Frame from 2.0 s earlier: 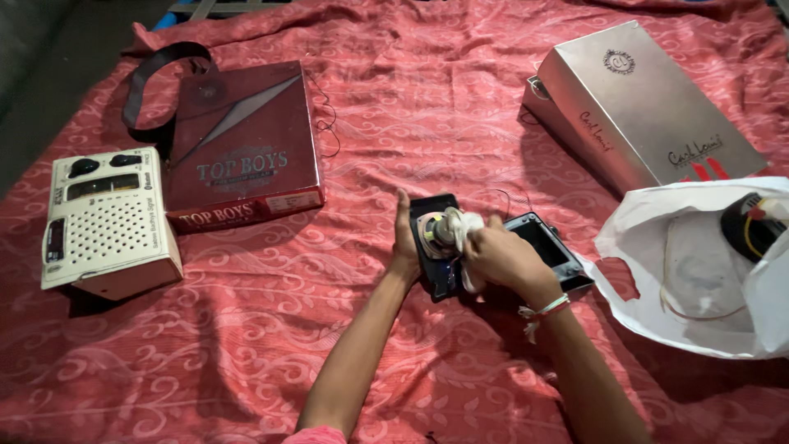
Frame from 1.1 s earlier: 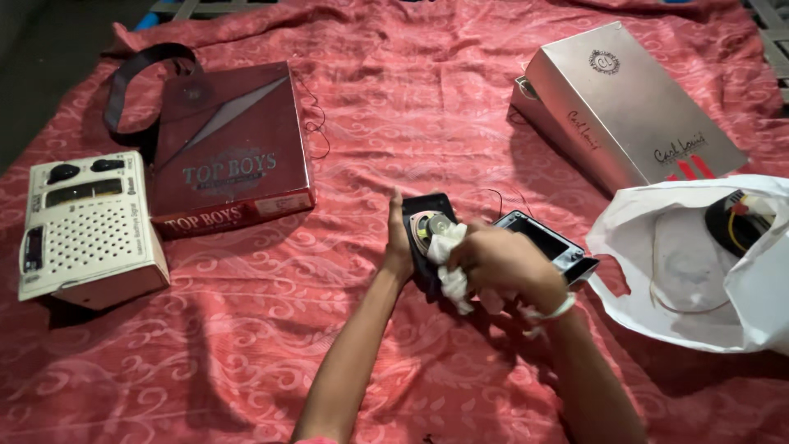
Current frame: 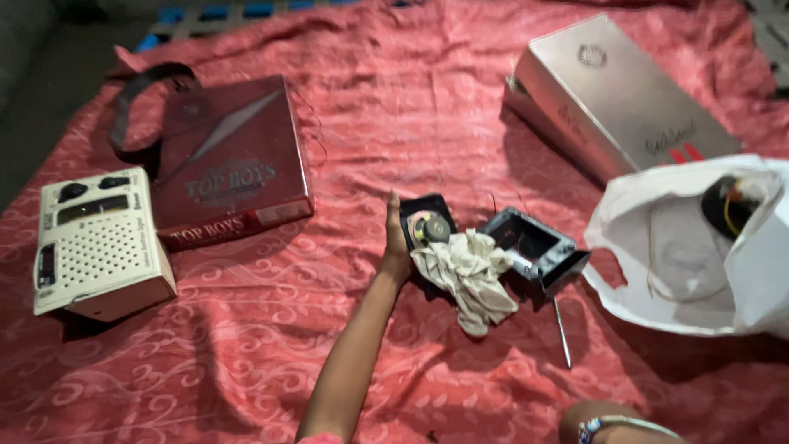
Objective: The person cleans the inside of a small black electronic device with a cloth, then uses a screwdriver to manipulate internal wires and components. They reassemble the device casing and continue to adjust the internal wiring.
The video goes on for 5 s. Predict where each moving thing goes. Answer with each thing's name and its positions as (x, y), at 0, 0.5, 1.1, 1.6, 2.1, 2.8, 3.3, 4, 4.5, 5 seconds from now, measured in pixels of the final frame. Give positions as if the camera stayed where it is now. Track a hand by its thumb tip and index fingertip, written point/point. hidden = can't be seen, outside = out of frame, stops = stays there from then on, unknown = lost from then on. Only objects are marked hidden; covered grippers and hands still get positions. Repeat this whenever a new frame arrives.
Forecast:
off-white cleaning cloth: (469, 276) (469, 276) (456, 263) (465, 296) (479, 234) (464, 236) (505, 190) (450, 255) (461, 248) (530, 256)
black front panel with speaker driver: (429, 239) (423, 238) (423, 239) (414, 250) (436, 250) (414, 251) stops
black hollow rear casing with wires: (533, 250) (533, 250) (533, 250) (533, 250) (533, 250) (491, 228) (479, 248) (462, 246) (459, 251) (473, 253)
left hand: (392, 194)/(432, 202) (383, 189)/(427, 200) (389, 195)/(432, 198) (392, 199)/(433, 200) (414, 209)/(417, 204) (447, 196)/(468, 226) (436, 202)/(468, 188) (418, 195)/(462, 196) (432, 207)/(463, 198) (437, 205)/(468, 193)
right hand: (412, 269)/(406, 234) (422, 296)/(409, 249) (475, 269)/(463, 242) (493, 280)/(464, 267) (472, 268)/(491, 238) (460, 261)/(469, 232) (497, 204)/(510, 193) (463, 266)/(450, 250) (481, 269)/(465, 235) (534, 240)/(517, 223)

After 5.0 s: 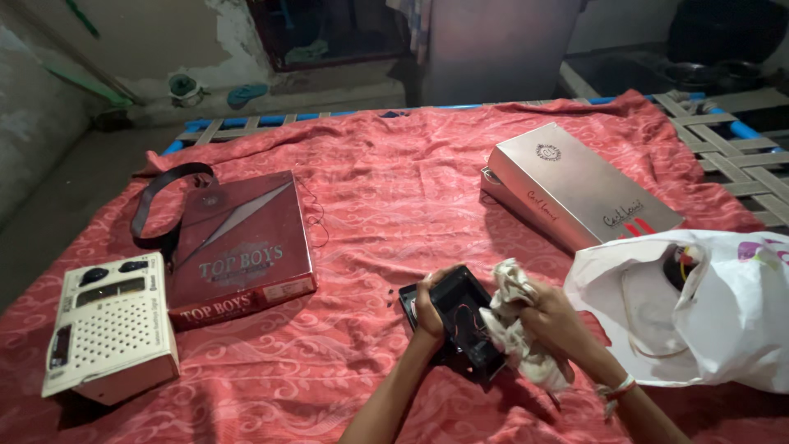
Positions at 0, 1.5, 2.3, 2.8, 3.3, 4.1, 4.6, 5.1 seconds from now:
off-white cleaning cloth: (519, 323) (479, 326) (505, 346) (489, 373) (488, 361) (540, 335) (495, 339) (493, 354)
black hollow rear casing with wires: (466, 321) (461, 324) (461, 319) (458, 322) (458, 317) (460, 319) (450, 312) (455, 316)
left hand: (429, 277)/(457, 265) (421, 278)/(455, 274) (418, 269)/(451, 269) (417, 269)/(446, 273) (413, 267)/(442, 273) (408, 266)/(436, 269) (406, 265)/(434, 271) (420, 269)/(438, 272)
right hand: (521, 308)/(504, 292) (477, 336)/(473, 314) (479, 374)/(472, 344) (476, 408)/(475, 374) (470, 386)/(477, 358) (566, 307)/(558, 302) (490, 376)/(488, 349) (489, 370)/(489, 356)

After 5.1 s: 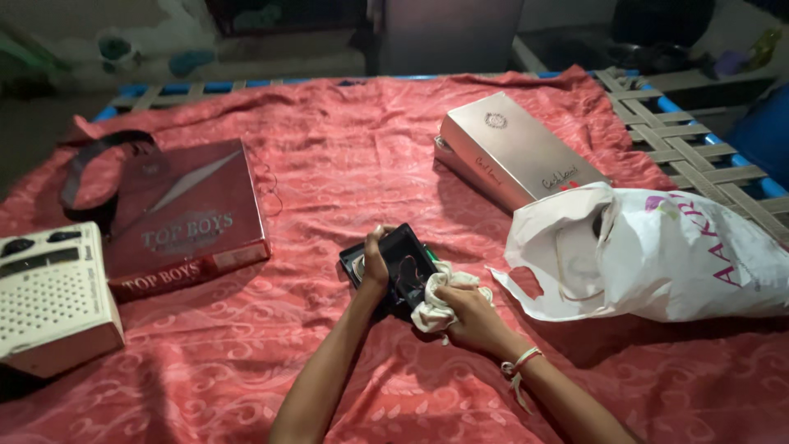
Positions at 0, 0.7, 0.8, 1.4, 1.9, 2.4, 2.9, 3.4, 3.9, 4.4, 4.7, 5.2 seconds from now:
off-white cleaning cloth: (444, 300) (445, 308) (443, 306) (439, 297) (429, 286) (431, 254) (440, 252) (445, 270) (419, 266) (424, 267) (526, 212) (546, 211)
black hollow rear casing with wires: (408, 265) (413, 271) (413, 266) (401, 257) (395, 251) (401, 262) (398, 264) (396, 266) (400, 249) (402, 259) (415, 254) (442, 244)
left hand: (378, 229)/(396, 231) (397, 235)/(411, 236) (396, 233)/(411, 235) (376, 224)/(398, 225) (368, 222)/(390, 230) (381, 225)/(396, 236) (382, 227)/(391, 236) (385, 226)/(393, 239) (384, 225)/(385, 241) (383, 226)/(386, 241) (393, 219)/(395, 235) (414, 208)/(408, 212)
right hand: (439, 315)/(440, 302) (433, 348)/(407, 326) (431, 348)/(405, 324) (418, 326)/(397, 307) (412, 305)/(405, 289) (422, 260)/(419, 263) (429, 254)/(426, 266) (437, 264)/(426, 275) (407, 296)/(406, 271) (429, 247)/(421, 251) (559, 187)/(541, 181) (535, 226)/(518, 222)

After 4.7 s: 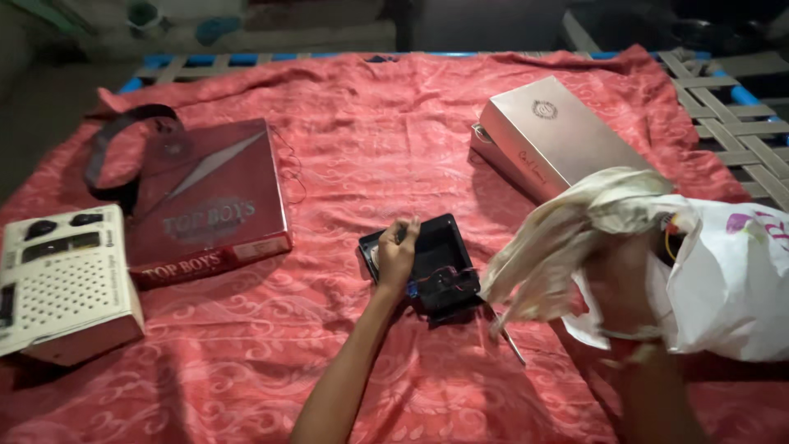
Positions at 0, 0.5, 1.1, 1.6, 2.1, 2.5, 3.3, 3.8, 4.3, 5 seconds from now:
off-white cleaning cloth: (573, 234) (593, 236) (457, 276) (465, 286) (564, 233) (542, 319) stops
black front panel with speaker driver: (380, 259) (380, 259) (389, 271) (395, 277) (400, 270) (404, 254) stops
black hollow rear casing with wires: (440, 265) (469, 252) (477, 235) (477, 235) (477, 235) (477, 235) (444, 203) (456, 212) (413, 196) (484, 211)
left hand: (416, 222)/(418, 238) (439, 208)/(433, 211) (407, 242)/(403, 241) (410, 247)/(404, 247) (407, 242)/(401, 240) (461, 253)/(450, 243) (404, 203)/(426, 204) (427, 214)/(446, 216) (387, 197)/(402, 199) (479, 260)/(478, 218)
right hand: (611, 202)/(589, 193) (578, 245)/(558, 236) (411, 295)/(411, 267) (461, 260)/(453, 241) (578, 202)/(585, 172) (535, 293)/(516, 263) (497, 226)/(502, 216) (472, 225)/(479, 223) (524, 209)/(529, 214) (514, 225)/(506, 211)

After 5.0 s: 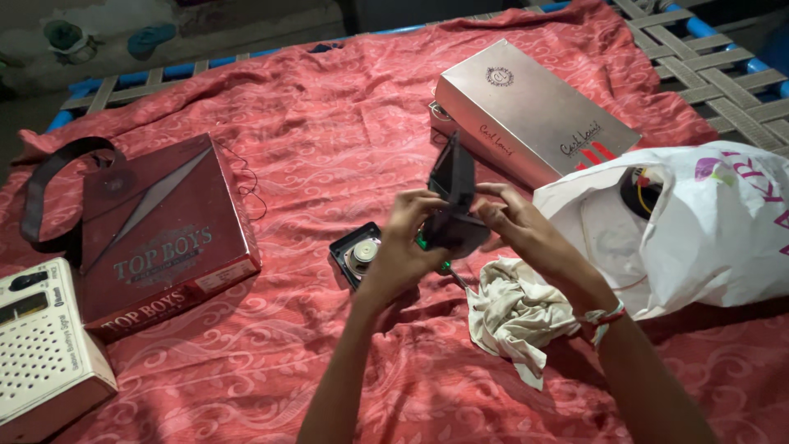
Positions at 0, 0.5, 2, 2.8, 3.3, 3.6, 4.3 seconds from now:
black hollow rear casing with wires: (452, 197) (476, 231) (469, 260) (478, 260) stops
left hand: (454, 250)/(446, 206) (458, 253)/(461, 227) (458, 278)/(460, 264) (471, 283)/(462, 272) (477, 277)/(459, 275) (480, 284)/(486, 278) (476, 297)/(476, 284)
right hand: (485, 208)/(476, 193) (502, 266)/(493, 236) (496, 290)/(501, 262) (490, 291)/(487, 280) (482, 296)/(487, 279) (492, 301)/(493, 283) (492, 302)/(492, 289)

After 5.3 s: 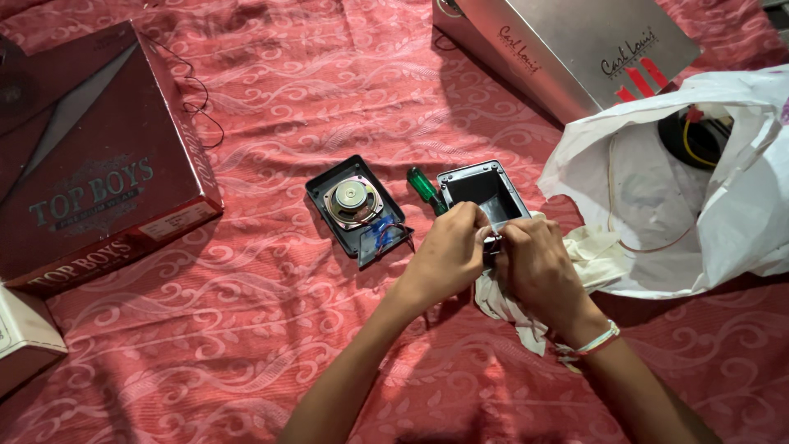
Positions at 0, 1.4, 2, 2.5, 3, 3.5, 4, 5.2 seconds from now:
left hand: (482, 232)/(479, 226) (490, 237)/(491, 228) (488, 233)/(483, 233) (490, 225)/(489, 233) (484, 223)/(486, 224) (492, 225)/(495, 225) (492, 226)/(490, 229) (481, 224)/(480, 227)
right hand: (497, 249)/(503, 230) (506, 252)/(500, 229) (498, 252)/(501, 232) (508, 238)/(512, 231) (513, 246)/(513, 233) (504, 248)/(511, 230) (499, 241)/(510, 220) (496, 253)/(499, 244)

